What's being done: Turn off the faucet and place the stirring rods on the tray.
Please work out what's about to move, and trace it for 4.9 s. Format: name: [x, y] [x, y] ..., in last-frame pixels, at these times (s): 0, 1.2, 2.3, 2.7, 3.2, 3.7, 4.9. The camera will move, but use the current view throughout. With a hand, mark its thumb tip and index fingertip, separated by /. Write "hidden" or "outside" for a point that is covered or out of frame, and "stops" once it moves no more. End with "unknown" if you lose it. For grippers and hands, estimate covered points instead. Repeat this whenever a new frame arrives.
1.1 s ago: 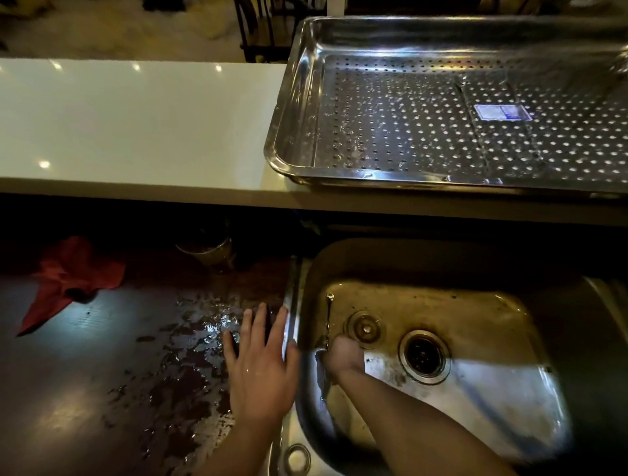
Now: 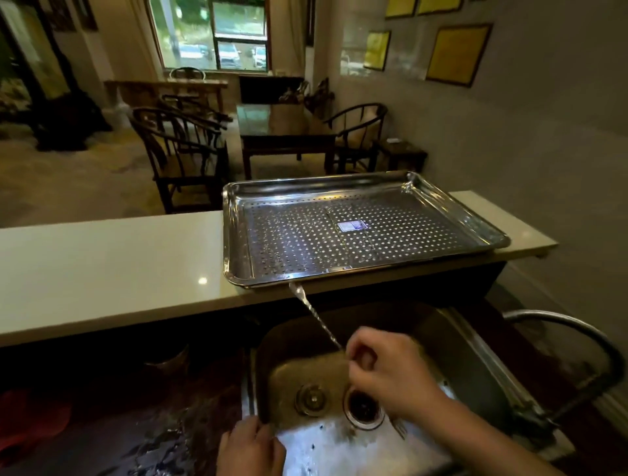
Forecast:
twisted metal stirring rod: [343, 351] [391, 229] [389, 226] [389, 226] [389, 226] [392, 228] [382, 231]
left hand: [279, 453]/[276, 456] [331, 255]/[312, 246] [335, 242]/[337, 241] [338, 242]/[336, 242] stops
right hand: [351, 370]/[348, 365] [386, 226]/[385, 226] [367, 237]/[367, 240] [372, 237]/[371, 241] [366, 238]/[369, 239] [388, 224]/[396, 229] [382, 232]/[385, 234]

